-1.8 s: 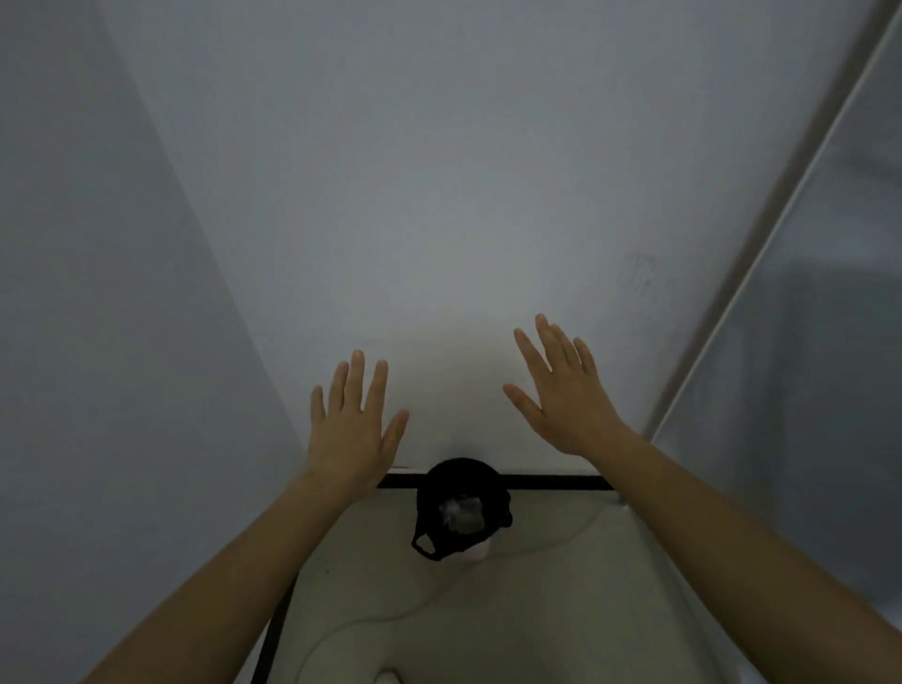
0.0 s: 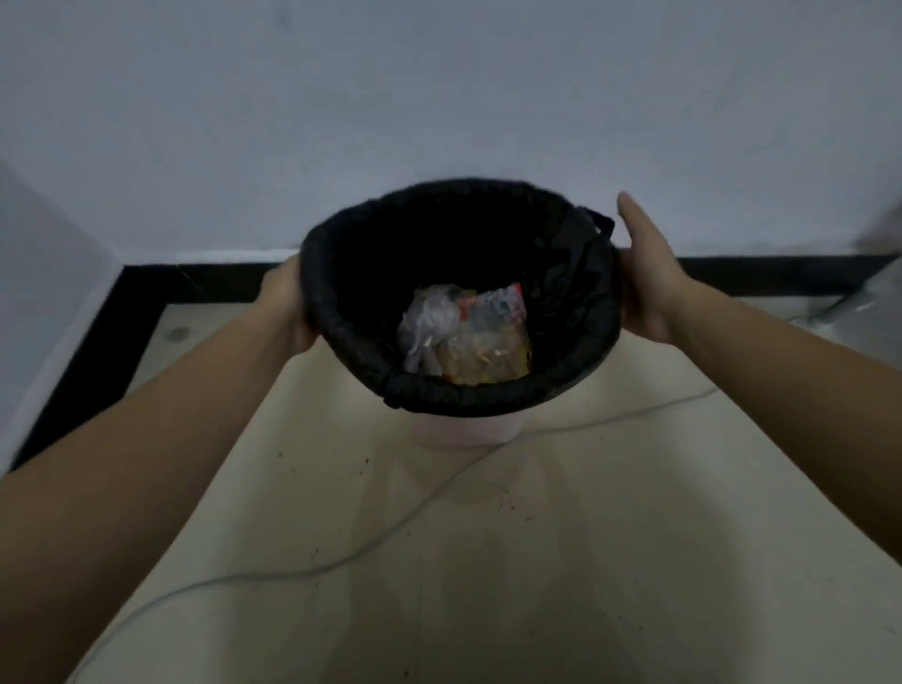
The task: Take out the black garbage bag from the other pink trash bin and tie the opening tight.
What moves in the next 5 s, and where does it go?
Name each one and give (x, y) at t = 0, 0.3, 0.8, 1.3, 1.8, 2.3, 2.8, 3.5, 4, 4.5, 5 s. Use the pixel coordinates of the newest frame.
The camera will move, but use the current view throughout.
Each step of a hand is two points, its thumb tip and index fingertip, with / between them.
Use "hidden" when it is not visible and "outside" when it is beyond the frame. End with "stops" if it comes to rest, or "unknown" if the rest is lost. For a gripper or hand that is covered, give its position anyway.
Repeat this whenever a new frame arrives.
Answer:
black garbage bag: (462, 293) (465, 276) (511, 251) (499, 267) (503, 247) (495, 238) (487, 242) hidden hidden (776, 432) (768, 414)
left hand: (330, 262)/(349, 265) (317, 203)/(312, 204) (397, 137)/(370, 133) (456, 93)/(472, 62) (405, 79)/(361, 12) (404, 179)/(340, 131) (402, 196)/(393, 229) unknown
right hand: (606, 209)/(553, 252) (567, 259)/(566, 264) (614, 266)/(608, 269) (587, 263)/(592, 274) (640, 146)/(662, 176) (617, 159)/(668, 124) (525, 167)/(530, 190) unknown

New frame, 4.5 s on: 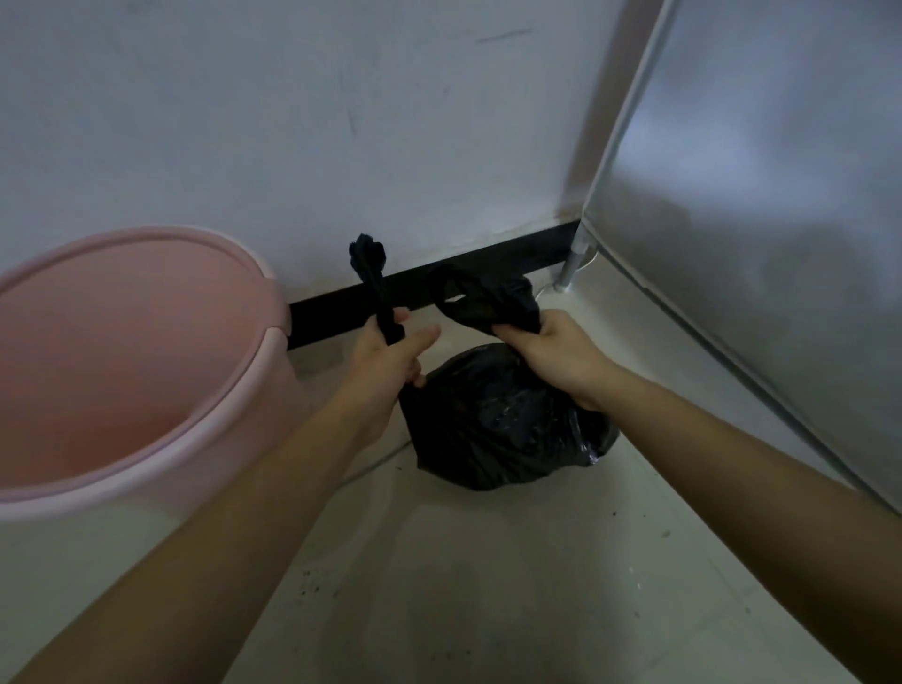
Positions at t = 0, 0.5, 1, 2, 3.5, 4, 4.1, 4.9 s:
black garbage bag: (500, 416) (477, 406) (439, 430) (442, 417) (450, 428) (456, 404) (458, 409) (459, 421)
left hand: (431, 328)/(416, 318) (392, 255)/(391, 264) (448, 367)/(443, 355) (397, 297)/(418, 299) (393, 333)/(393, 343) (390, 353)/(378, 351) (418, 388)/(385, 359) (448, 399)/(436, 384)
right hand: (494, 325)/(496, 349) (506, 313)/(501, 322) (467, 362)/(480, 358) (466, 345)/(460, 339) (478, 305)/(469, 316) (541, 308)/(533, 321) (517, 325)/(524, 349) (484, 380)/(494, 386)

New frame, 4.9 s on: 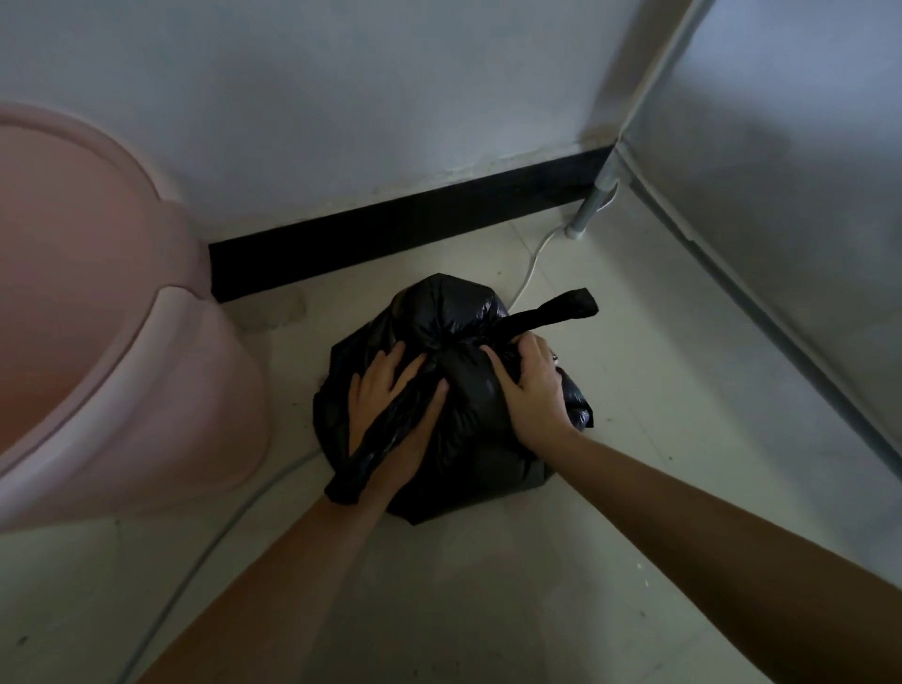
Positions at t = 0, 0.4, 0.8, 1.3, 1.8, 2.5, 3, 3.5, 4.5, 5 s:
black garbage bag: (454, 399) (448, 409) (449, 412) (460, 397) (456, 385) (442, 441) (446, 438) (444, 445) (445, 418) (446, 425)
left hand: (443, 375)/(425, 350) (437, 390)/(422, 365) (435, 401)/(419, 358) (408, 340)/(447, 326) (362, 320)/(402, 353) (429, 350)/(419, 341) (402, 333)/(392, 339) (407, 347)/(408, 364) (377, 322)/(384, 351) (429, 386)/(370, 372)
right hand: (487, 349)/(498, 357) (479, 357)/(491, 364) (473, 348)/(487, 364) (513, 286)/(502, 315) (537, 244)/(519, 265) (447, 351)/(445, 341) (455, 362)/(453, 365) (445, 354)/(455, 310) (493, 285)/(462, 290) (503, 390)/(486, 368)

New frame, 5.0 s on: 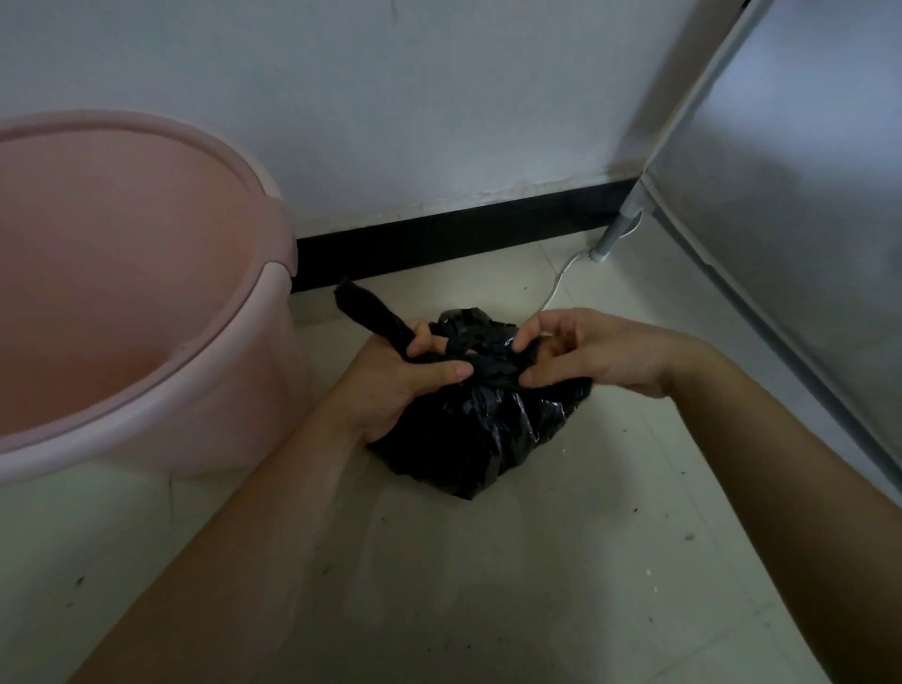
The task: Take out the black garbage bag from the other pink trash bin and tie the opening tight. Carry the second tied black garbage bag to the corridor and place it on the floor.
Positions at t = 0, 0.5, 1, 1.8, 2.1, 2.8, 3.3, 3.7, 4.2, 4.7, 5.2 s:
black garbage bag: (476, 409) (491, 438) (474, 461) (458, 458) (456, 442) (439, 424) (444, 454) (425, 586) hidden hidden hidden
left hand: (463, 374)/(414, 355) (453, 373)/(420, 351) (448, 362)/(449, 348) (450, 351)/(439, 329) (460, 340)/(452, 333) (406, 376)/(400, 375) (401, 433)/(396, 415) (373, 548)/(366, 548) unknown
right hand: (529, 381)/(514, 361) (515, 397)/(487, 371) (496, 401)/(499, 390) (503, 354)/(498, 363) (497, 348)/(477, 319) (510, 379)/(515, 362) (491, 429)/(518, 396) (500, 554)/(526, 513) unknown

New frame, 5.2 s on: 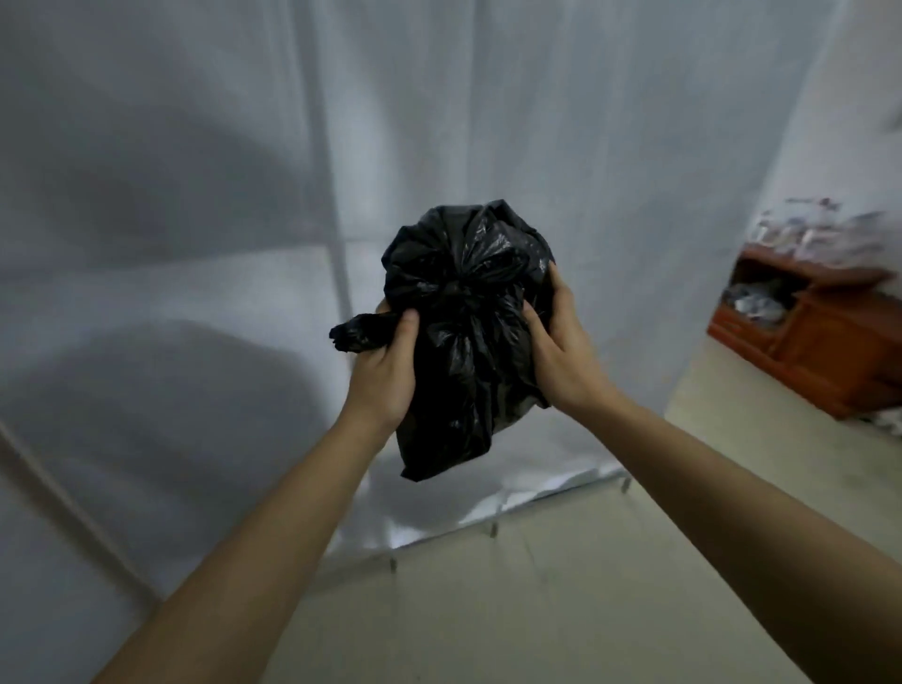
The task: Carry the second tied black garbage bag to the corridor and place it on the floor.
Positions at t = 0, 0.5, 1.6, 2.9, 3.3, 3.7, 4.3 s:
black garbage bag: (465, 331) outside outside outside outside hidden outside
left hand: (411, 307)/(425, 292) outside outside outside outside unknown
right hand: (520, 300)/(546, 257) outside outside outside unknown

